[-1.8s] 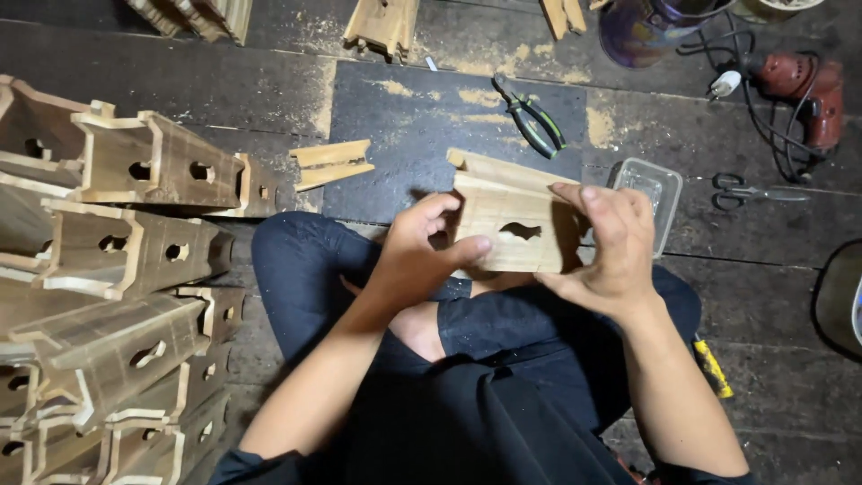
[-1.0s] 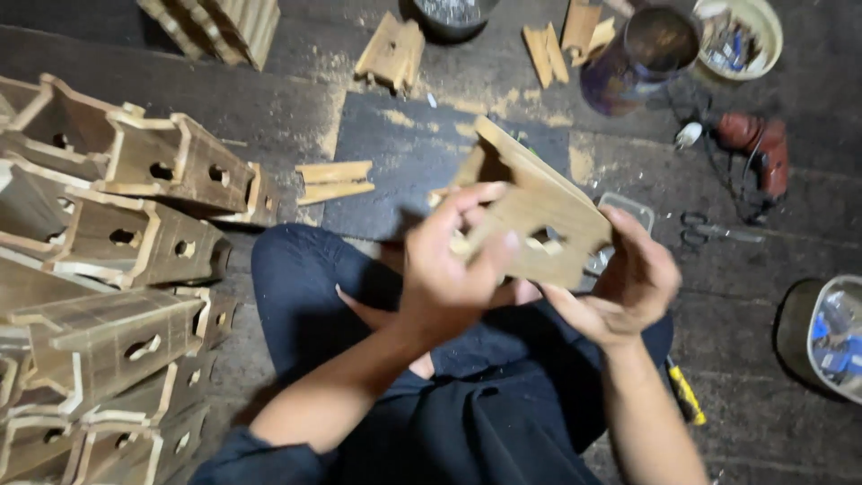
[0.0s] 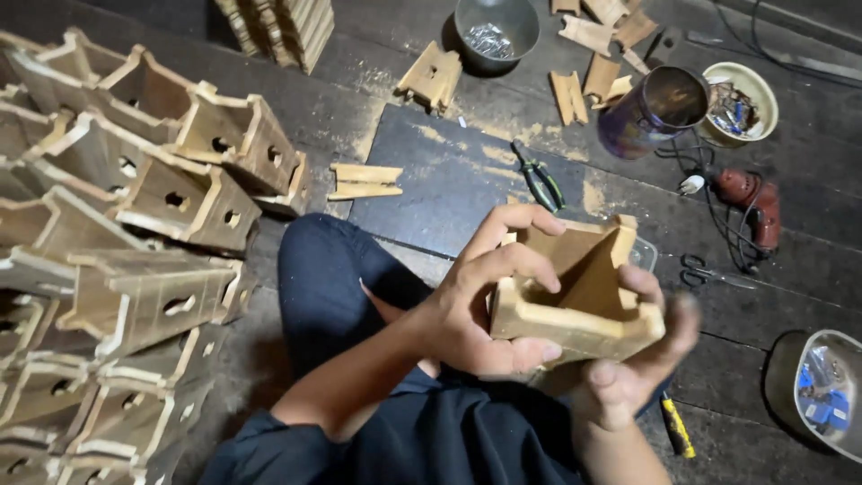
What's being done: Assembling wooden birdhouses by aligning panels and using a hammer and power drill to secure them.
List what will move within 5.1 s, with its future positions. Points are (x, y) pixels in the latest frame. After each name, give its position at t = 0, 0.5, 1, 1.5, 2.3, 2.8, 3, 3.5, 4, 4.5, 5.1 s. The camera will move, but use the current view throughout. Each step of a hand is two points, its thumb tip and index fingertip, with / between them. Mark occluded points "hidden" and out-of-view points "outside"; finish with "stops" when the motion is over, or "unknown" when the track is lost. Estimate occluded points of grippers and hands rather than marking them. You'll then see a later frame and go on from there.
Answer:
tapered wooden birdhouse box: (572, 290) (554, 280) (557, 267) (532, 223) (517, 212) (517, 227) (529, 221) (531, 223) (522, 237) (533, 268) (532, 286)
left hand: (545, 350)/(551, 290) (533, 332)/(548, 299) (513, 303)/(443, 179) (494, 253)/(460, 231) (486, 244)/(463, 207) (492, 273)/(488, 171) (504, 280)/(503, 195) (506, 280)/(496, 203) (496, 294)/(484, 219) (494, 308)/(494, 210) (508, 334)/(494, 233)
right hand: (596, 372)/(684, 299) (540, 337)/(548, 336) (552, 327)/(553, 305) (586, 260)/(589, 242) (563, 207)/(579, 199) (570, 217)/(574, 204) (575, 211)/(582, 198) (580, 215)/(577, 187) (562, 237)/(567, 201) (615, 317)/(616, 243) (532, 369)/(601, 274)

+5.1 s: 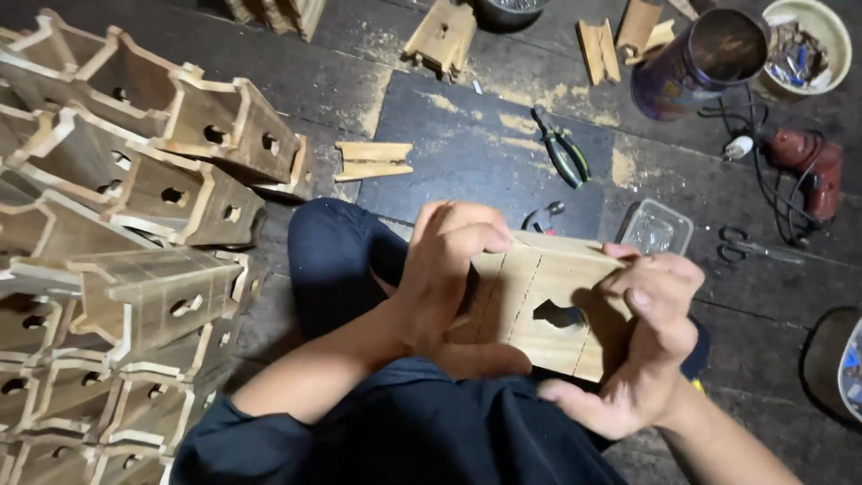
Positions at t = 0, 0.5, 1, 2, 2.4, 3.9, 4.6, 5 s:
tapered wooden birdhouse box: (550, 307) (553, 280) (576, 267) (549, 225) (542, 217) (493, 164) (494, 166) (499, 168)
left hand: (520, 365)/(504, 245) (501, 363)/(504, 236) (499, 306)/(555, 240) (540, 254)/(532, 196) (533, 259)/(521, 190) (480, 200)/(483, 151) (484, 205)/(473, 161) (495, 210)/(474, 162)
right hand: (548, 395)/(633, 297) (549, 348)/(608, 275) (562, 326)/(636, 258) (582, 219)/(628, 198) (592, 213)/(620, 184) (660, 229)/(664, 221) (670, 228)/(670, 224) (639, 224)/(658, 201)

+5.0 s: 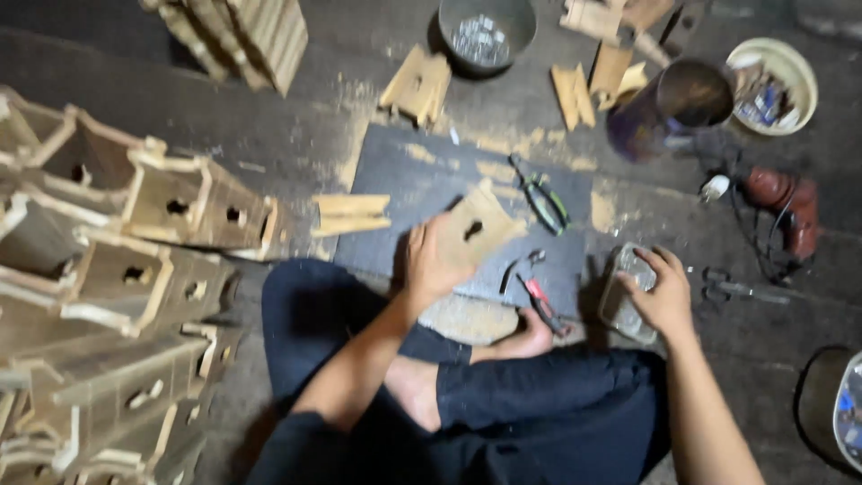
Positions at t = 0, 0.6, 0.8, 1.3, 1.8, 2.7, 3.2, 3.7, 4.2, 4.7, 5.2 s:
tapered wooden birdhouse box: (474, 229) (497, 217) (488, 132) outside outside outside stops
plain notched wooden panel: (352, 214) (352, 214) (352, 214) (352, 214) (352, 214) (419, 158) (532, 169) (576, 193) (556, 110) stops
small hammer with red and black handle: (533, 292) (533, 292) (533, 292) (533, 292) (533, 292) (533, 292) (533, 292) (533, 292) (533, 292) (526, 266) (535, 188)
left hand: (474, 266)/(450, 220) (429, 277)/(405, 211) (366, 282)/(350, 246) unknown
right hand: (620, 273)/(638, 249) (520, 253)/(520, 149) (502, 158)/(487, 54) outside outside (440, 183)/(441, 180) (580, 199)/(557, 179) (572, 211)/(579, 197) (575, 125)/(606, 119) (540, 295)/(534, 267) (524, 219)/(542, 181)

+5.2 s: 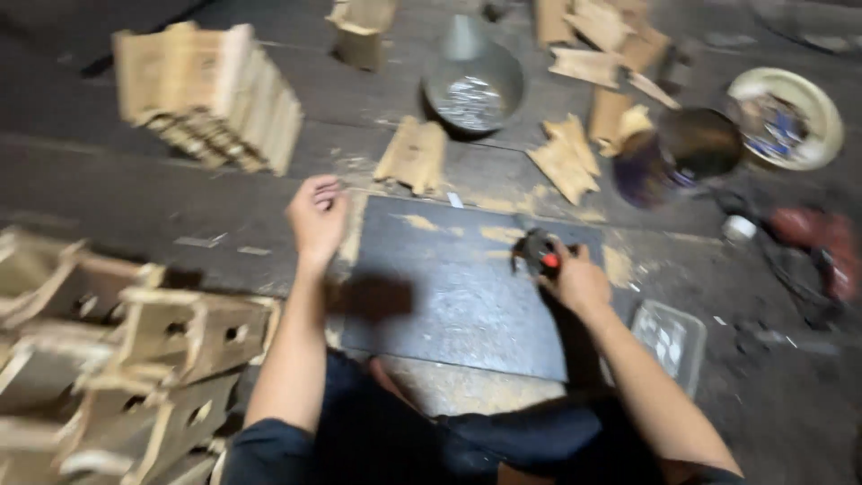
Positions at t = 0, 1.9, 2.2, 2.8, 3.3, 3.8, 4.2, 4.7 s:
tapered wooden birdhouse box: (148, 420) (193, 450) (203, 397) (172, 377) (167, 378) (134, 413) (133, 448) outside
left hand: (343, 198)/(335, 181) (30, 327)/outside outside outside outside outside outside outside
right hand: (539, 285)/(554, 243) (239, 461)/(198, 438) (258, 406)/(240, 410) (220, 377)/(200, 375) (209, 373)/(195, 377) (189, 435)/(133, 427) (181, 469)/(156, 468) outside

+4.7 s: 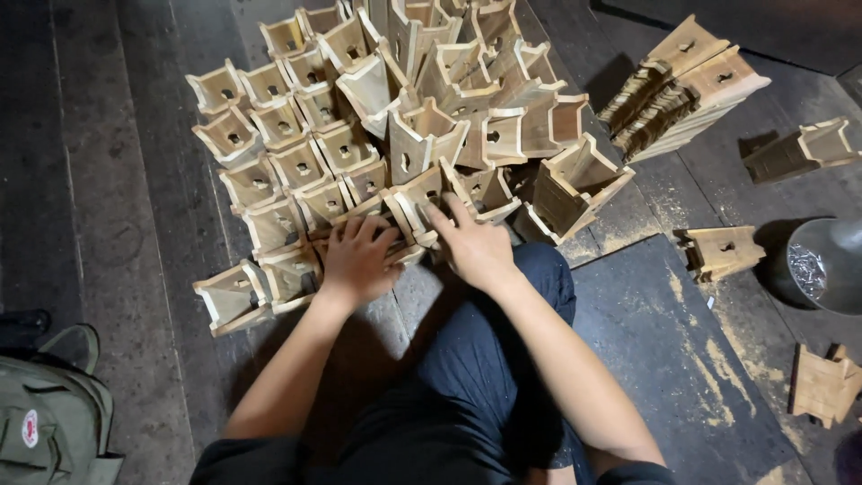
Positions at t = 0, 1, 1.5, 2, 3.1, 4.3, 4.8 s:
tapered wooden birdhouse box: (361, 236) (372, 212) hidden hidden hidden hidden hidden
tapered wooden birdhouse box: (431, 202) (453, 203) hidden hidden hidden hidden hidden
bunch of wooden panels with keyholes: (722, 78) (722, 78) (722, 78) (736, 85) (733, 84) (718, 110) (715, 344)
left hand: (401, 265)/(396, 235) (399, 238)/(394, 194) (794, 123)/(808, 93) (718, 111)/(715, 57) (705, 97)/(638, 104) (704, 123)/(661, 132) (698, 325)/(676, 311)
right hand: (446, 249)/(428, 208) (463, 255)/(483, 194) outside outside unknown

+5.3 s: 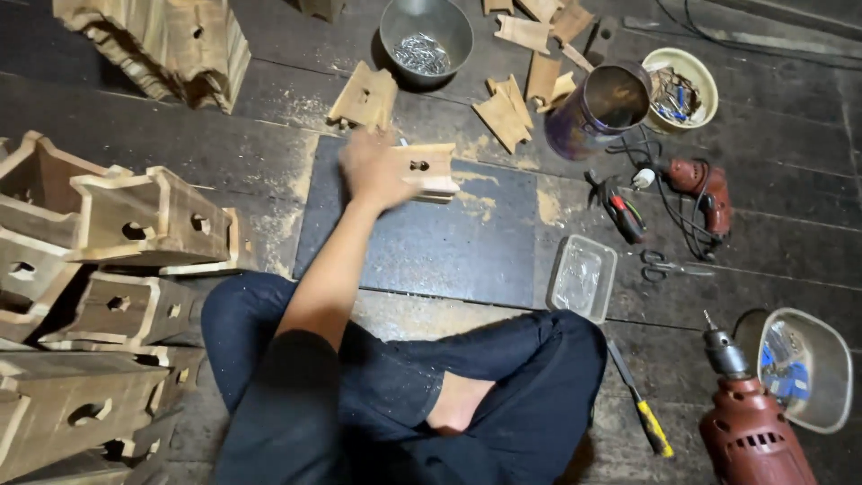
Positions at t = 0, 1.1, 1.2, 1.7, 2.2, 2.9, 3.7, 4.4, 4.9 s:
bunch of wooden panels with keyholes: (420, 171) (397, 163) stops
wooden panel with keyhole: hidden (477, 211) (470, 204) (485, 238) (458, 276) (465, 259) (465, 258) (461, 257) (458, 255)
large red power drill: (754, 431) hidden hidden (678, 419) (586, 339) (538, 313) (514, 296) (517, 273) (485, 255)
left hand: (415, 181)/(393, 145) (475, 238)/(493, 201) (468, 232)/(484, 196) (476, 266)/(496, 232) (457, 309)/(443, 268) (466, 289)/(449, 251) (467, 299)/(449, 252) (438, 268)/(426, 241) (436, 264)/(431, 245)

